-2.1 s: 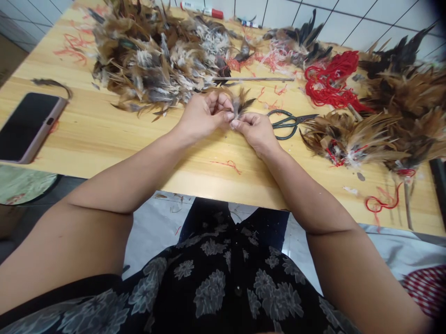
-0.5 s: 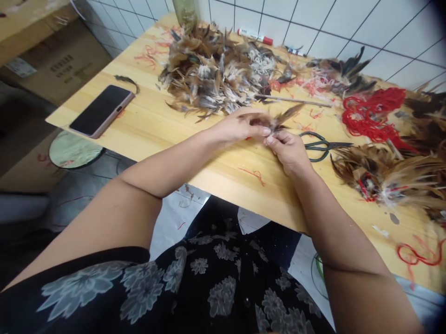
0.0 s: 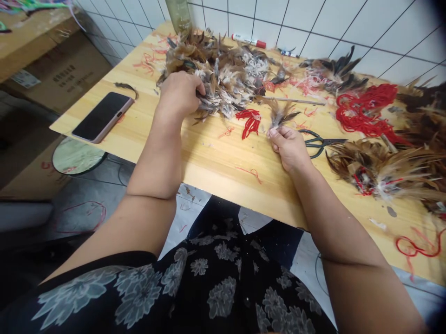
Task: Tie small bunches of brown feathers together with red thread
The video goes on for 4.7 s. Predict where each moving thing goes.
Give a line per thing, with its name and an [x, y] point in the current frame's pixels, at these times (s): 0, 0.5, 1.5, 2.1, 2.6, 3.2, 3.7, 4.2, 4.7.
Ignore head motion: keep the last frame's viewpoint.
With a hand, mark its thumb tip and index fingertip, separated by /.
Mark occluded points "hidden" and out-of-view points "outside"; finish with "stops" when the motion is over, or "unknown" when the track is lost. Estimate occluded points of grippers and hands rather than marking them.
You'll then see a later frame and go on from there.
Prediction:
small bunch of brown feathers: [279, 116] [275, 118] [279, 115] [268, 121] [267, 124] [278, 112] [267, 121] [266, 121] [256, 109]
small grey-brown feather: hidden hidden [245, 109] [256, 136] [254, 139] [250, 144] stops
left hand: [207, 104]/[201, 97] [209, 101]/[205, 97] [253, 113]/[240, 108] [255, 136]/[255, 137] [254, 136]/[257, 134] [257, 127]/[256, 126] [263, 134]/[254, 135] [261, 137]/[253, 132] [273, 121]/[251, 127]
right hand: [258, 127]/[269, 137] [260, 130]/[269, 139] [263, 126]/[267, 135] [247, 127]/[263, 141] [242, 135]/[261, 145] [255, 121]/[269, 136] [247, 137]/[258, 144] [252, 140]/[255, 145] [253, 136]/[253, 140]

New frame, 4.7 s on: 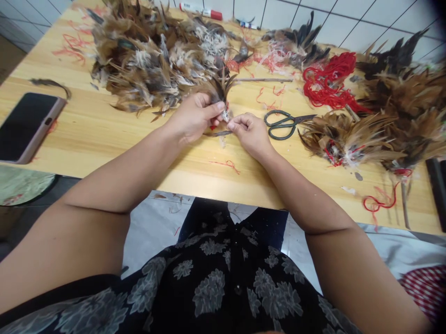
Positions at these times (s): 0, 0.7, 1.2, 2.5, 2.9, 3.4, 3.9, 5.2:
small bunch of brown feathers: [220, 93] [220, 93] [224, 98] [239, 103] [234, 107] [239, 103] [246, 96] [239, 104]
small grey-brown feather: [222, 133] [222, 133] [222, 133] [230, 123] hidden hidden hidden hidden
left hand: [240, 104]/[219, 114] [239, 102]/[221, 113] [241, 110]/[219, 116] [223, 122]/[223, 121] [222, 122]/[223, 123] [225, 103]/[217, 99] [214, 137]/[216, 135] [234, 115]/[230, 106]
right hand: [225, 124]/[225, 128] [212, 117]/[227, 128] [216, 118]/[228, 125] [222, 115]/[236, 127] [223, 124]/[235, 130] [224, 114]/[237, 127] [229, 105]/[239, 123] [224, 122]/[234, 127]

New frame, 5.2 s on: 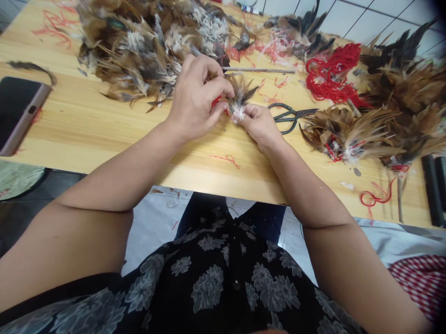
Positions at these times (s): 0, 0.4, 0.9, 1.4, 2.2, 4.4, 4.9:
small bunch of brown feathers: [239, 96] [239, 93] [244, 87] [241, 95] [237, 97] [234, 100] [234, 98]
left hand: [234, 107]/[230, 98] [238, 120]/[235, 119] [242, 106]/[232, 103] [248, 111]/[227, 103] [248, 115]/[222, 106] unknown
right hand: [224, 114]/[233, 120] [228, 114]/[235, 121] [221, 98]/[240, 116] [215, 106]/[234, 119] [220, 114]/[238, 121] [241, 116]/[235, 118] [242, 117]/[234, 116]

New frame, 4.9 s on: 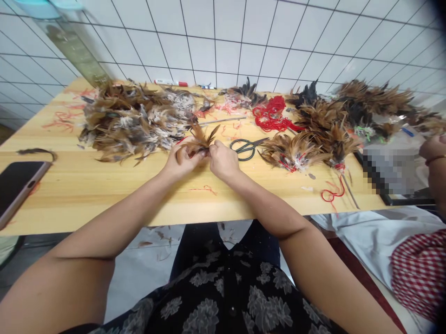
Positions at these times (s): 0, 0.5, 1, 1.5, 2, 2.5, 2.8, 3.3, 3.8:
small bunch of brown feathers: [203, 142] [208, 135] [238, 121] [234, 123] [235, 122] [227, 121] [222, 124] [223, 127] [217, 129]
brown feather with white quill: hidden hidden hidden hidden hidden [206, 123] [208, 131] [209, 136] [212, 138]
left hand: [205, 156]/[200, 150] [202, 146]/[194, 136] [219, 114]/[217, 111] [206, 106]/[211, 101] unknown
right hand: [213, 153]/[207, 154] [213, 147]/[209, 150] [237, 132]/[231, 135] [234, 135]/[228, 136] [235, 133]/[229, 136] [226, 133]/[217, 139] [219, 137]/[213, 145] [215, 136]/[217, 146] [209, 139]/[211, 148]

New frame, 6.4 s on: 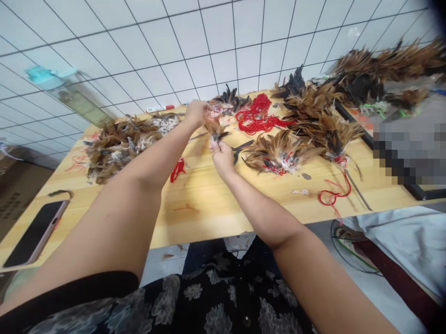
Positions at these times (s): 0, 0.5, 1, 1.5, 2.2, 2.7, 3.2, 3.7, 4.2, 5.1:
small bunch of brown feathers: [216, 131] [208, 134] [215, 130] [212, 133] [207, 135] [205, 136] [200, 138] [206, 132] [200, 138] [187, 150]
left hand: [212, 112]/[211, 114] [222, 102]/[225, 105] [202, 120]/[201, 122] [191, 148]/[195, 150] [195, 148]/[196, 154] [195, 146]/[195, 155] [195, 146]/[198, 153] [200, 149]/[198, 151] [204, 146]/[194, 153] [193, 160]/[190, 160]
right hand: [208, 141]/[209, 150] [203, 145]/[204, 151] [208, 139]/[209, 147] [206, 144]/[209, 151] [199, 144]/[206, 153] [199, 146]/[205, 154] [190, 149]/[203, 156] [198, 139]/[209, 150] [188, 148]/[204, 158] [174, 159]/[195, 166]

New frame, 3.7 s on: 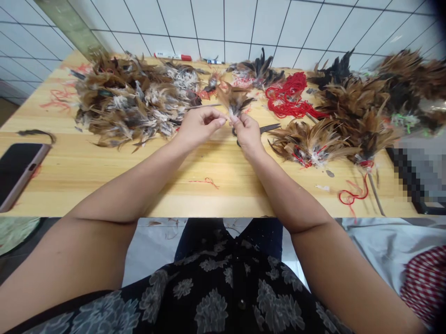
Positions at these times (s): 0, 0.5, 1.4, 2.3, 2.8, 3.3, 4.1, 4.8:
small bunch of brown feathers: [233, 102] [227, 107] [214, 118] [211, 116] [213, 109] [216, 109] [218, 107] [220, 115]
left hand: [224, 120]/[220, 123] [231, 118]/[216, 123] [224, 131]/[213, 131] [220, 126]/[206, 122] [224, 91]/[227, 90] unknown
right hand: [223, 109]/[230, 124] [211, 116]/[225, 132] [197, 125]/[215, 139] [211, 129]/[217, 137] [214, 125]/[218, 133] [214, 123]/[217, 131] [215, 122]/[216, 133] [215, 124]/[221, 135]

